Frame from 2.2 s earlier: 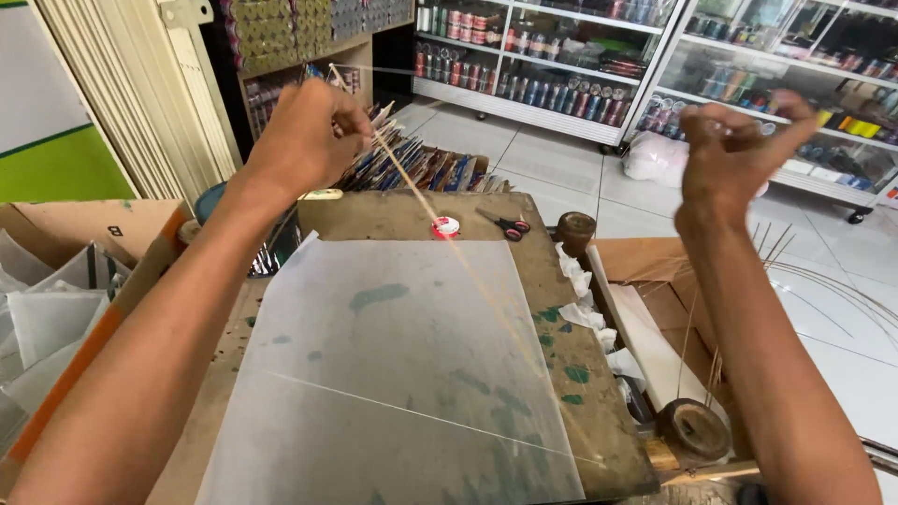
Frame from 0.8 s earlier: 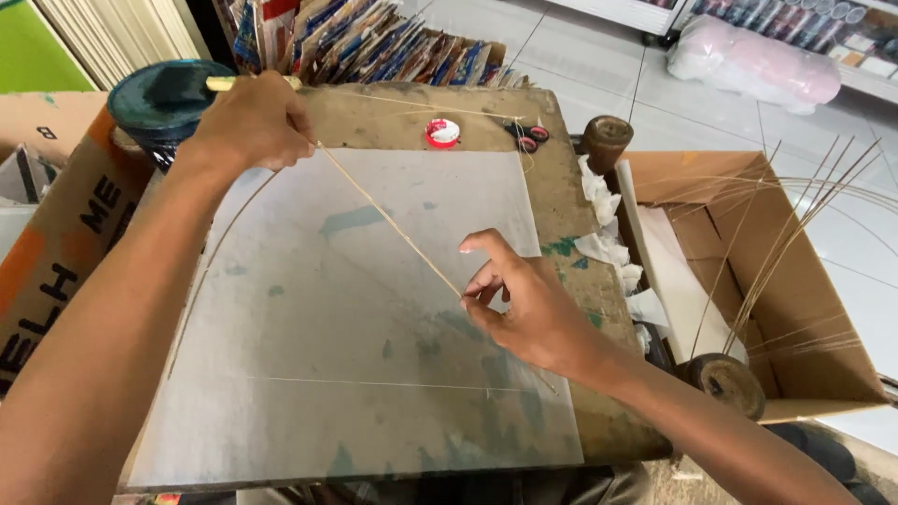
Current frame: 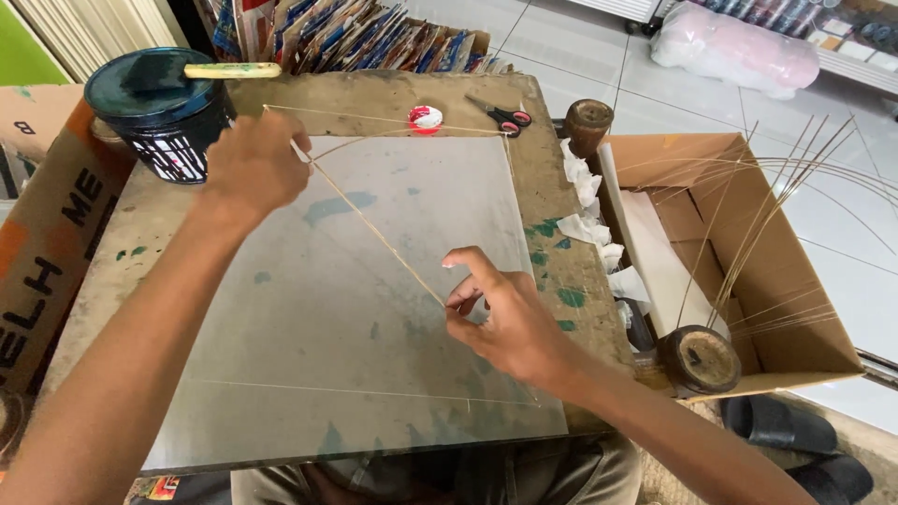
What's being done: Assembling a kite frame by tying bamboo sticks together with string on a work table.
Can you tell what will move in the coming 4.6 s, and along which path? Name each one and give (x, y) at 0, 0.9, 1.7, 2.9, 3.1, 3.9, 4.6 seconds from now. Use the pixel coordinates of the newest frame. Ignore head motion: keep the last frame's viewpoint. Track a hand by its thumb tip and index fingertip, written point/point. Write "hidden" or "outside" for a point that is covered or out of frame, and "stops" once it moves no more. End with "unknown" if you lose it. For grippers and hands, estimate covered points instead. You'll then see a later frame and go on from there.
bamboo kite frame with string: (379, 236) (387, 277) (394, 280) stops
left hand: (293, 161)/(302, 154) (362, 248)/(313, 192) (365, 258)/(321, 197) stops
right hand: (449, 318)/(441, 271) (458, 344)/(449, 289) (463, 346)/(456, 292) (455, 349)/(451, 302) stops

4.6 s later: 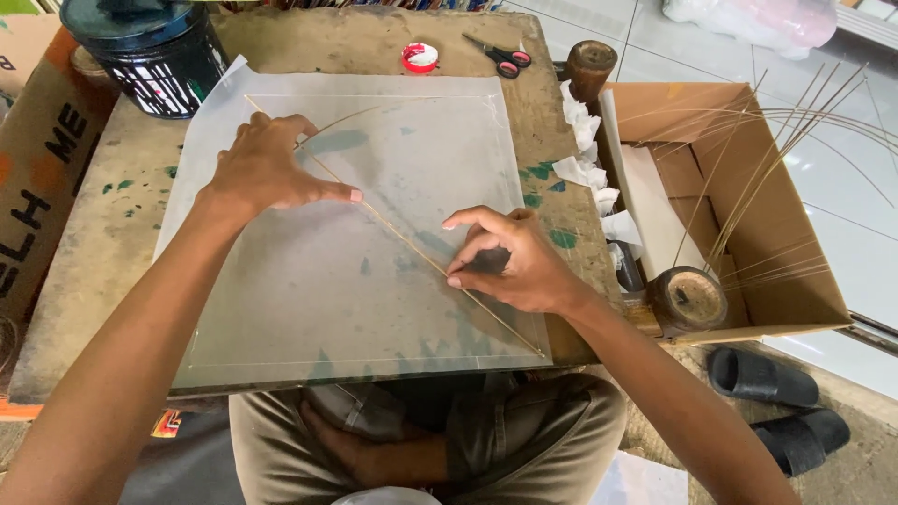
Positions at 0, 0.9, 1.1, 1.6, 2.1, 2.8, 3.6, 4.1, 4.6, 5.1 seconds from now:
left hand: (357, 200)/(312, 138) (354, 201)/(307, 138) (355, 202)/(306, 138) (353, 200)/(307, 134) (352, 200)/(305, 133) (354, 201)/(307, 131) (357, 196)/(309, 128) (380, 206)/(302, 128) (382, 208)/(308, 128) (411, 231)/(415, 207)
right hand: (447, 282)/(443, 236) (445, 284)/(440, 238) (446, 285)/(441, 240) (446, 288)/(442, 238) (443, 292)/(437, 240) (467, 293)/(444, 246) (490, 315)/(461, 258) (501, 325)/(469, 266) (501, 327)/(473, 277) (502, 327)/(476, 271)

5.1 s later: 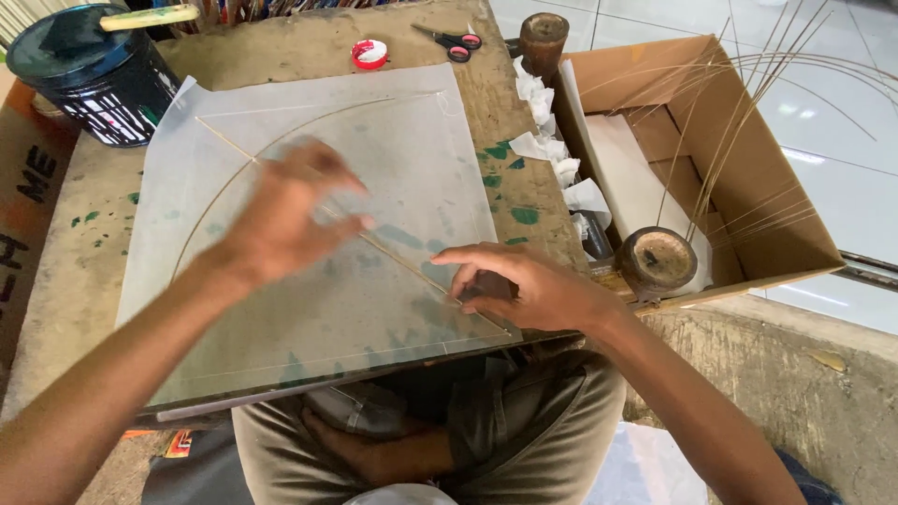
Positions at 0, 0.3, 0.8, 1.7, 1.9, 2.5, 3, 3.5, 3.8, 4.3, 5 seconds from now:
bamboo kite frame with string: (345, 224) (339, 219) (341, 220) (348, 223) (336, 215) (331, 224) (329, 212) (321, 207) stops
left hand: (363, 225)/(364, 201) (424, 313)/(426, 311) (420, 319)/(430, 315) (419, 318)/(437, 312) (417, 320)/(433, 312) (404, 331)/(426, 309) (205, 157)/(211, 142) (151, 128)/(156, 103) (172, 127)/(175, 107) (176, 119)/(183, 102) (158, 98)/(172, 112)
right hand: (464, 309)/(429, 256) (465, 310)/(442, 249) (480, 322)/(461, 256) (490, 325)/(468, 264) (488, 313)/(466, 254) (449, 224)/(445, 173) (303, 186)/(287, 147) (262, 180)/(261, 145) stops

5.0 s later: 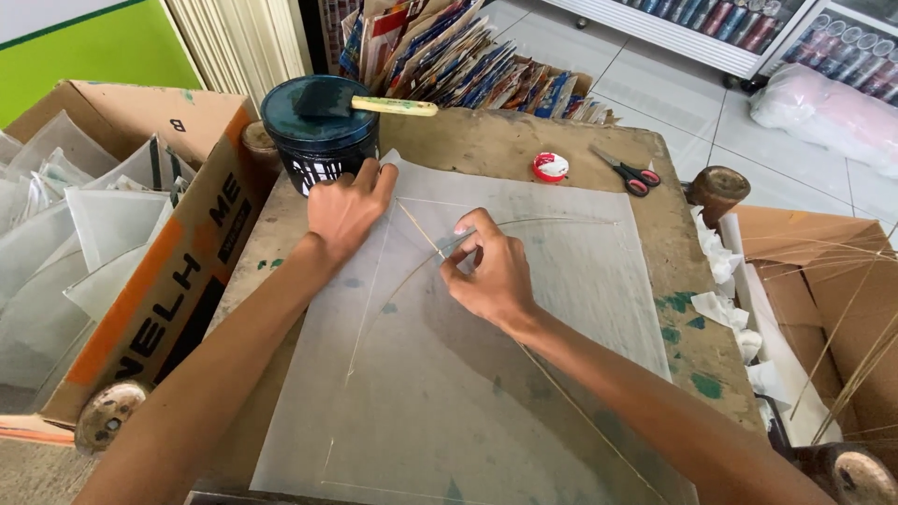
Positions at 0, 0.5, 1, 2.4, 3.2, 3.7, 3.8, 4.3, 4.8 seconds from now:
left hand: (372, 172)/(378, 185) (369, 171)/(377, 174) (416, 238)/(412, 226) (419, 268)/(424, 271) (417, 268)/(423, 270) (409, 273)/(430, 262) (409, 273)/(429, 261) (407, 269)/(430, 264) (394, 270)/(426, 242)
right hand: (450, 267)/(455, 240) (448, 269)/(453, 242) (448, 271)/(452, 245) (489, 304)/(452, 251) (583, 390)/(537, 337) (599, 415)/(564, 372) (607, 423)/(575, 379) (555, 355)/(535, 305) (469, 271)/(440, 231)

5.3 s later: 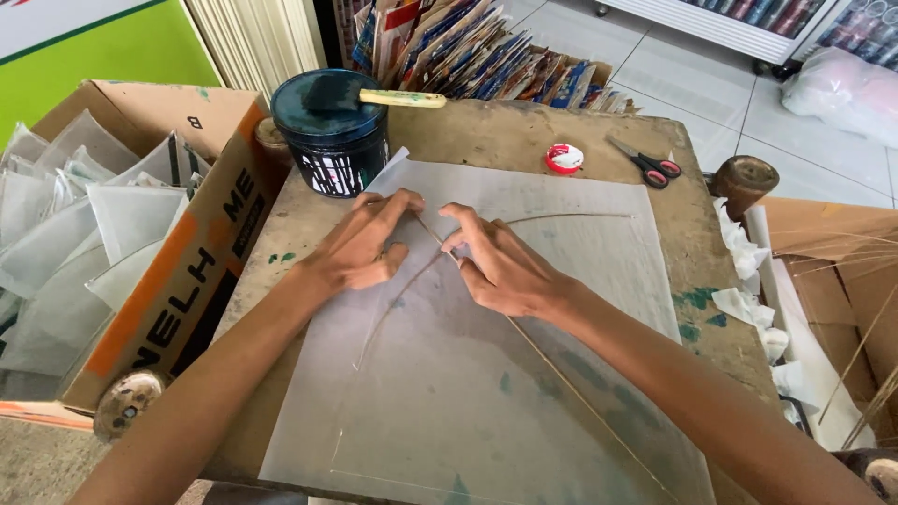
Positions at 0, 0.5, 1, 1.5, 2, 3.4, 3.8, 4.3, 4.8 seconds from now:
bamboo kite frame with string: (497, 304) (498, 306) (499, 307) (497, 303) (499, 308) (552, 359) (560, 364) (562, 366) (569, 366)
left hand: (393, 249)/(420, 214) (391, 250)/(413, 211) (390, 252)/(418, 227) (386, 250)/(414, 229) (397, 255)/(416, 233) (539, 419)/(543, 415) (560, 451)/(570, 439) (582, 490)/(584, 477) (592, 482)/(592, 465)
right hand: (466, 262)/(440, 218) (453, 265)/(431, 214) (457, 267)/(425, 207) (463, 269)/(430, 204) (530, 322)/(491, 251) outside/(651, 462) outside/(665, 479) outside outside

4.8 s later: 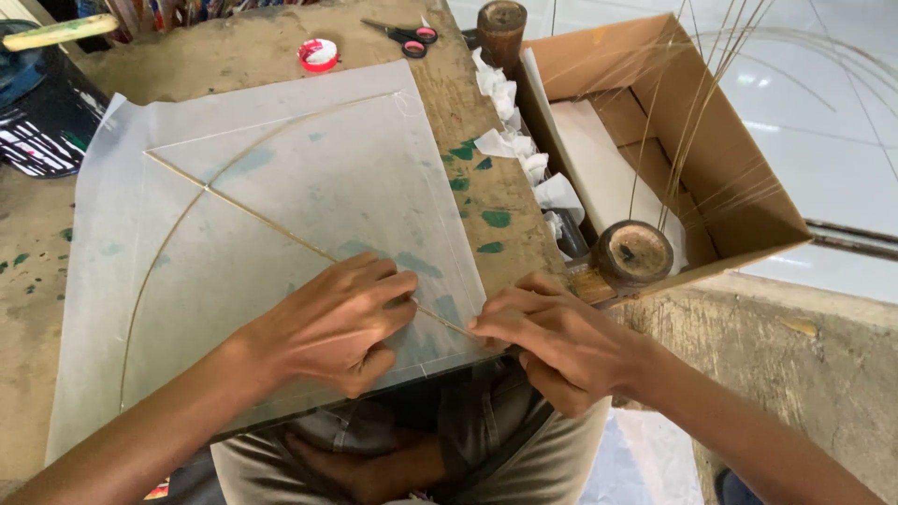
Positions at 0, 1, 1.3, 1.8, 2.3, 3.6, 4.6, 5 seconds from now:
bamboo kite frame with string: (306, 244) (286, 238) (287, 242) (288, 242) (293, 244) (294, 245) (296, 248) (300, 249)
left hand: (381, 340)/(384, 327) (375, 110)/(381, 84) (382, 113)/(385, 87) (381, 115)/(382, 99) (384, 116)/(389, 101) (381, 116)/(390, 101) (384, 121)/(392, 105) (382, 125)/(394, 108)
right hand: (538, 351)/(474, 337) (408, 62)/(392, 28) (405, 65)/(391, 35) (402, 67)/(385, 35) (405, 53)/(388, 21) stops

